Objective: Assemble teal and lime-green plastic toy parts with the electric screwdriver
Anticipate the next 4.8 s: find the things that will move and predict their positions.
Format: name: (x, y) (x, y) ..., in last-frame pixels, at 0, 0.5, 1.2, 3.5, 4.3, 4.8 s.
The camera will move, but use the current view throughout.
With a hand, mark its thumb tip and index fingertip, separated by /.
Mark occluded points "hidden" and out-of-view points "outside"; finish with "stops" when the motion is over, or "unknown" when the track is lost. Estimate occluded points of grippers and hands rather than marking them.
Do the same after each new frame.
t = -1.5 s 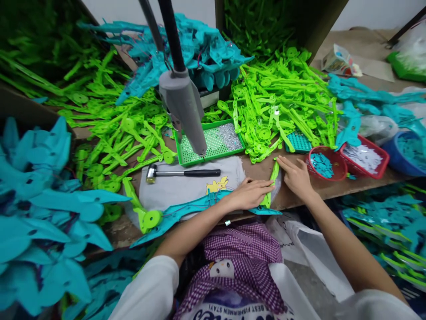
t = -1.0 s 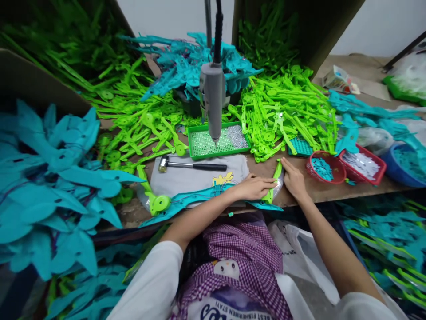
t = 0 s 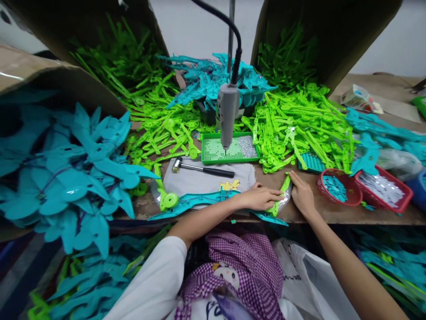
grey electric screwdriver: (228, 114) (228, 114) (228, 114) (211, 106) (204, 120) (204, 120)
teal toy bow body with lime-green arms: (218, 197) (218, 197) (219, 197) hidden (225, 203) (225, 203)
right hand: (295, 187)/(288, 172) (296, 184)/(290, 170) (296, 180)/(286, 170) (212, 116)/(211, 117) (206, 127)/(206, 131) (206, 127)/(207, 130)

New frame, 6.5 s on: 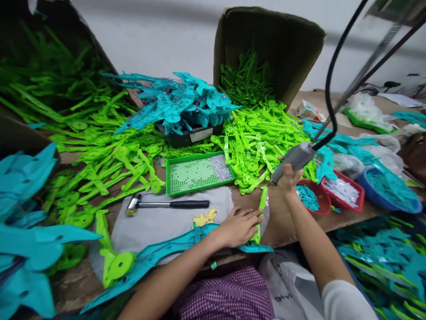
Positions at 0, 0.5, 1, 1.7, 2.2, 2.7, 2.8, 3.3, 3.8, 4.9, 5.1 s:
grey electric screwdriver: (294, 160) (286, 159) (275, 146) (218, 146) (230, 141) (308, 190) (307, 191) (292, 190) (292, 188) (213, 145) (213, 145)
left hand: (258, 229)/(266, 221) (259, 229)/(266, 221) (258, 230)/(264, 223) (258, 229)/(260, 224) (258, 230)/(261, 224) (258, 229)/(252, 225) (258, 228)/(251, 226) (259, 227)/(251, 226) (258, 229)/(251, 226) (256, 229)/(252, 220) (255, 229)/(252, 220)
right hand: (287, 164)/(279, 163) (278, 162)/(275, 166) (262, 154)/(250, 150) (208, 152)/(206, 152) (224, 147)/(217, 146) (298, 199)/(282, 179) (295, 199)/(283, 181) (279, 198)/(273, 191) (286, 198)/(277, 186) (209, 147)/(202, 152) (208, 147)/(202, 153)

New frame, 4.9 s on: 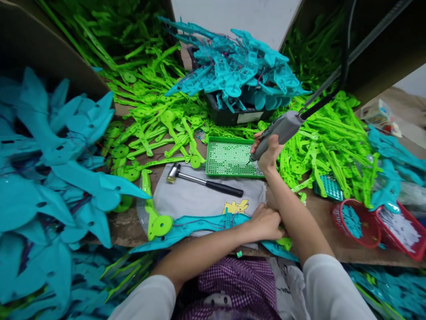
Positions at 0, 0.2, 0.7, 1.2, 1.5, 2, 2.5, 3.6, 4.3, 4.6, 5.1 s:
grey electric screwdriver: (278, 133) (279, 134) (276, 133) (279, 133) (333, 134) (263, 129) (266, 129) (368, 247) (365, 225) (330, 182) (308, 152)
teal toy bow body with lime-green arms: (221, 221) (221, 221) (221, 221) (222, 221) (221, 219) (221, 218) hidden (223, 217) (221, 217) (228, 224) (230, 221)
right hand: (275, 135)/(258, 138) (274, 135)/(258, 138) (273, 135)/(256, 139) (279, 135)/(261, 134) (338, 145)/(294, 139) (267, 131)/(252, 137) (270, 132)/(254, 138) (386, 289)/(327, 239) (394, 268)/(328, 224) (334, 222)/(327, 213) (322, 223)/(321, 210)

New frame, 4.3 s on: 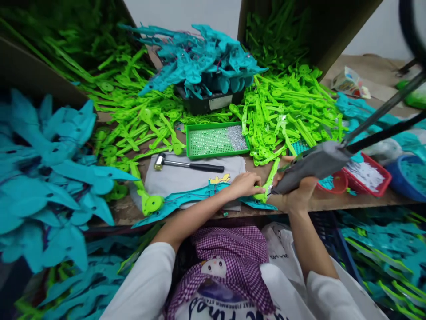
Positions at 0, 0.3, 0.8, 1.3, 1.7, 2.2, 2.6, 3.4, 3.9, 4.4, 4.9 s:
grey electric screwdriver: (311, 166) (288, 141) (266, 120) (196, 81) stops
teal toy bow body with lime-green arms: (206, 191) (211, 193) (213, 192) (211, 193) stops
left hand: (266, 190)/(260, 188) (242, 181)/(241, 179) (222, 184)/(222, 185) (219, 187)/(220, 188) (217, 189)/(216, 190) (217, 200)/(218, 199) (217, 197)/(220, 198) (219, 191)/(222, 192) stops
right hand: (309, 178)/(278, 169) (274, 161)/(273, 159) (263, 163)/(266, 156) (227, 212)/(227, 214) (228, 186)/(227, 187) (209, 185)/(204, 186) (207, 176)/(208, 179) (240, 189)/(241, 192) (243, 188)/(245, 191) (245, 191)/(242, 190) (219, 200)/(217, 197)

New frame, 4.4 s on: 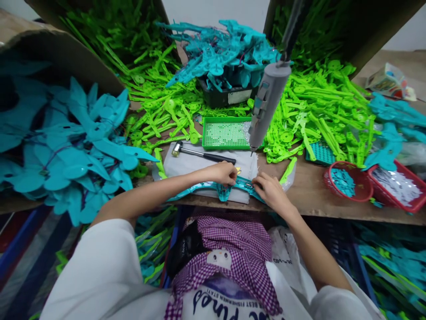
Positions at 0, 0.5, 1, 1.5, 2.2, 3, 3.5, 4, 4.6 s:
left hand: (233, 184)/(233, 185) (232, 183)/(231, 184) (232, 186)/(230, 185) (231, 184)/(230, 186) (231, 185)/(230, 187) (231, 185)/(230, 187) (230, 186)/(230, 187) (232, 185)/(231, 184) (233, 201)/(233, 186)
right hand: (254, 186)/(251, 185) (228, 189)/(226, 187) (233, 172)/(232, 174) (238, 179)/(234, 179) (233, 178)/(233, 179) (233, 178)/(232, 179) (232, 180)/(233, 179) (232, 180)/(234, 179) (253, 183)/(249, 181)

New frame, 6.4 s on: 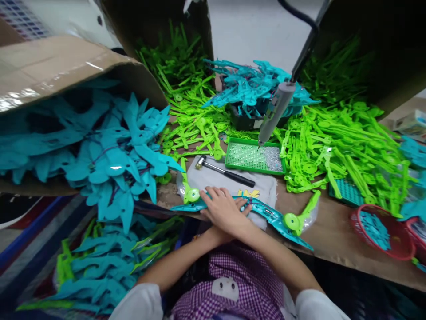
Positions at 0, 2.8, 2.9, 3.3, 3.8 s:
teal toy bow body with lime-green arms: (241, 204) (247, 199) stops
long teal bow cover shell: hidden hidden outside outside (319, 238)

